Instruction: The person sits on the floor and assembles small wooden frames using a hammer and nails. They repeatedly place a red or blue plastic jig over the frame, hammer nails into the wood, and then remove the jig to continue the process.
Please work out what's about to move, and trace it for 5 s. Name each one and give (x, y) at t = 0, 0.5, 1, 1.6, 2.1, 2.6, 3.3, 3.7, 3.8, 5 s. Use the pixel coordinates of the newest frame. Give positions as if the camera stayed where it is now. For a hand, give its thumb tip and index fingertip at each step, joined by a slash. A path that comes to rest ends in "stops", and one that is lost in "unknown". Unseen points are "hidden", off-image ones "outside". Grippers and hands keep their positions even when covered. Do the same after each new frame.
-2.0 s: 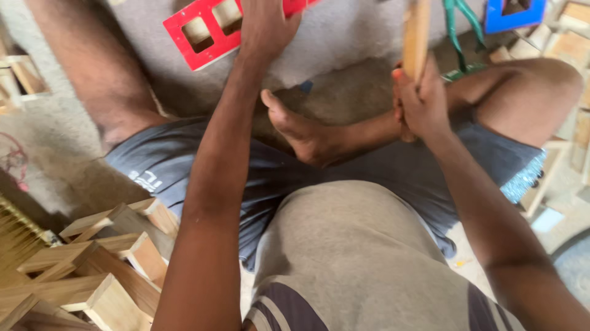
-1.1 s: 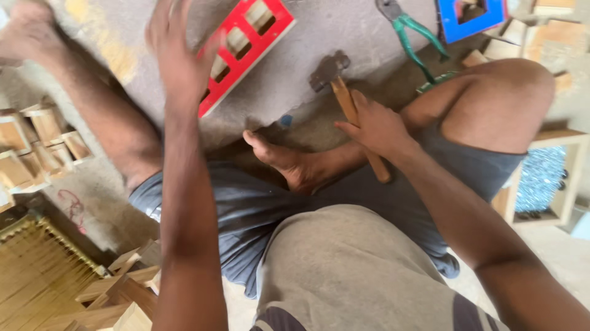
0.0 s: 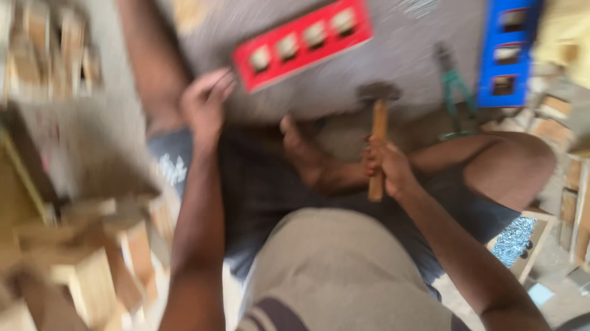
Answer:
wooden-handled hammer: (378, 133) (333, 125) (315, 97) (302, 85) (362, 135) (365, 144) (370, 156) (367, 143) (361, 146) (378, 163)
wooden box with red four-hole faceplate: (301, 43) (306, 45) (308, 44) (314, 45) (302, 49) (276, 63) (277, 72) (272, 68) stops
left hand: (227, 81)/(228, 75) (269, 79)/(268, 73) (268, 84)/(259, 60) (263, 76)/(251, 41) (328, 76)/(323, 18) (229, 43)/(207, 38) (224, 80)/(201, 70) (367, 34)/(356, 10) (393, 37)/(378, 6) (254, 90)/(261, 84)
right hand: (374, 140)/(372, 139) (332, 142)/(340, 139) (320, 119)/(326, 102) (312, 108)/(316, 93) (354, 151)/(363, 143) (340, 88)/(350, 71) (353, 72)/(369, 84) (354, 165)/(355, 127) (350, 161)/(344, 130) (373, 155)/(378, 131)

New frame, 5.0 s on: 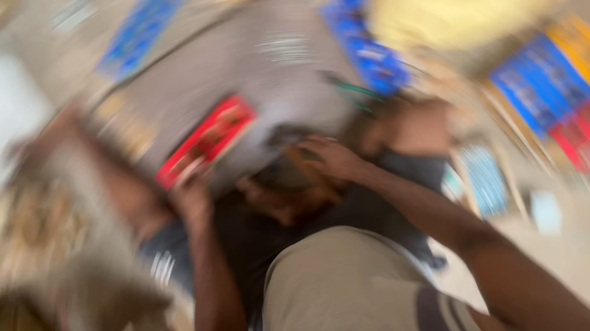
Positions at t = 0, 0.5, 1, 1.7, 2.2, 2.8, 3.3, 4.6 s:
wooden-handled hammer: (309, 168) (319, 148) (319, 148) (319, 148) (319, 148) (294, 146) (275, 123) (315, 120)
wooden box with red four-hole faceplate: (206, 143) (206, 143) (206, 143) (206, 143) (206, 143) (207, 132) (205, 139) (229, 108)
left hand: (194, 170)/(197, 162) (284, 53)/(286, 46) (447, 9)/(442, 6) (261, 98)/(262, 92) (219, 133)/(217, 125) (229, 112)/(225, 110) (241, 115)/(234, 112) unknown
right hand: (309, 163)/(300, 143) (465, 248)/(484, 241) (533, 264)/(560, 251) (478, 150)/(497, 137) (363, 118)/(365, 99) (304, 149)/(311, 152) (290, 135)/(290, 121) (320, 137)/(326, 140)

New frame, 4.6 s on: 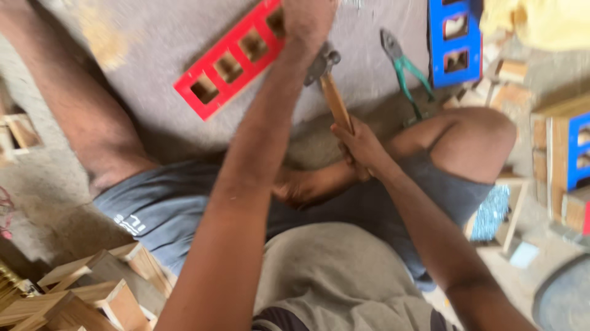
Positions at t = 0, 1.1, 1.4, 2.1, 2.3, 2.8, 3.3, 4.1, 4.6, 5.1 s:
wooden-handled hammer: (338, 110) (300, 139) (267, 127) (245, 130) (279, 118) (298, 145) (316, 169) stops
wooden box with red four-hole faceplate: (242, 55) (231, 75) (221, 79) (236, 76) (231, 76) (159, 198) (570, 142) outside hidden hidden
right hand: (334, 129)/(338, 133) (299, 155)/(309, 150) (275, 150)/(282, 139) (263, 147)/(265, 137) (286, 148)/(291, 135) (235, 207)/(240, 137) outside (536, 127)/(569, 126) outside unknown

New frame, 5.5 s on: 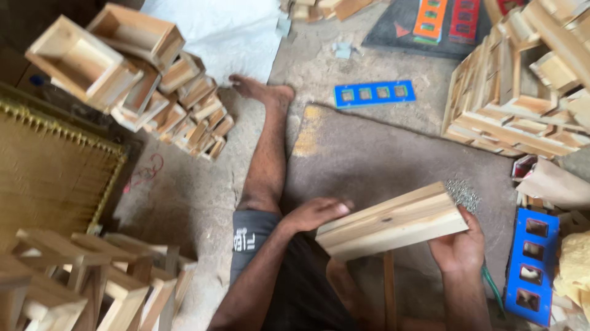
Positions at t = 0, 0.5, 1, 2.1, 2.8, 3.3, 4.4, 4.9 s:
wooden-handled hammer: (389, 287) (389, 287) (384, 246) (387, 263) stops
long open wooden box: (392, 222) (353, 176) (354, 183) (361, 185) (360, 186) (362, 182) (370, 186) (370, 186)
blue four-hole faceplate: (532, 262) (532, 262) (532, 262) (414, 200) (368, 180) stops
left hand: (343, 207)/(348, 204) (324, 188)/(333, 179) (305, 167)/(301, 159) (321, 164)/(320, 144) (323, 193)/(329, 163) (326, 186)/(327, 162) (389, 159)/(392, 159) (413, 146)/(411, 146)
right hand: (465, 205)/(450, 196) (391, 259)/(396, 253) (376, 257)/(384, 253) (436, 251)/(449, 221) (397, 215)/(409, 192) (397, 209)/(405, 199) (401, 211)/(408, 199) (404, 213)/(413, 204)

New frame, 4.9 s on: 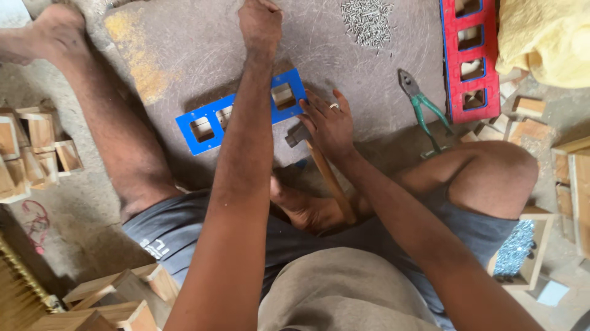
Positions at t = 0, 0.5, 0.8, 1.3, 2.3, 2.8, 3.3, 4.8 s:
wooden-handled hammer: (324, 172) (324, 172) (324, 172) (324, 172) (340, 139) (373, 147) (369, 139) (359, 146)
long open wooden box: (242, 116) (242, 116) (242, 116) (242, 116) (231, 121) (236, 113) (241, 117) (281, 98)
blue four-hole faceplate: (242, 111) (242, 111) (242, 111) (242, 111) (231, 116) (236, 109) (241, 113) (279, 92)
left hand: (277, 10)/(275, 11) (259, 21)/(255, 20) (262, 38)/(263, 30) (274, 104)/(275, 97) (290, 109)/(285, 105) (287, 110)/(274, 93) (287, 121)/(274, 101) (308, 27)/(313, 22)
right hand: (300, 118)/(303, 103) (301, 115)/(303, 100) (299, 116)/(301, 100) (307, 116)/(304, 101) (343, 168)/(354, 162) (360, 174)/(367, 157) (362, 164)/(372, 159) (352, 164)/(360, 147)

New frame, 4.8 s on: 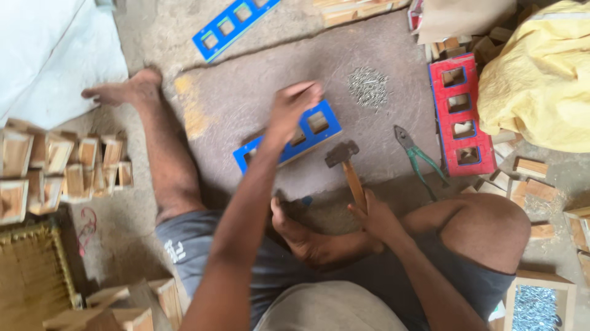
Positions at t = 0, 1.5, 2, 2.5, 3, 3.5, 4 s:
wooden-handled hammer: (356, 188) (287, 194) (330, 186) (341, 235) (341, 235) (352, 195) (350, 186)
long open wooden box: (289, 142) (273, 156) (305, 141) (273, 132) (267, 152) stops
blue four-hole faceplate: (288, 137) (271, 153) (303, 137) (268, 137) (267, 150) stops
left hand: (312, 90)/(318, 87) (255, 173)/(244, 153) (272, 170)/(259, 141) (254, 118)/(251, 113) (322, 109)/(318, 94) (342, 93)/(345, 92) (281, 141)/(284, 134)
right hand: (350, 206)/(360, 192) (297, 212)/(299, 191) (333, 206)/(343, 202) (307, 180)/(312, 165) (322, 157)/(333, 160) (341, 207)/(345, 184) (350, 192)/(353, 181)

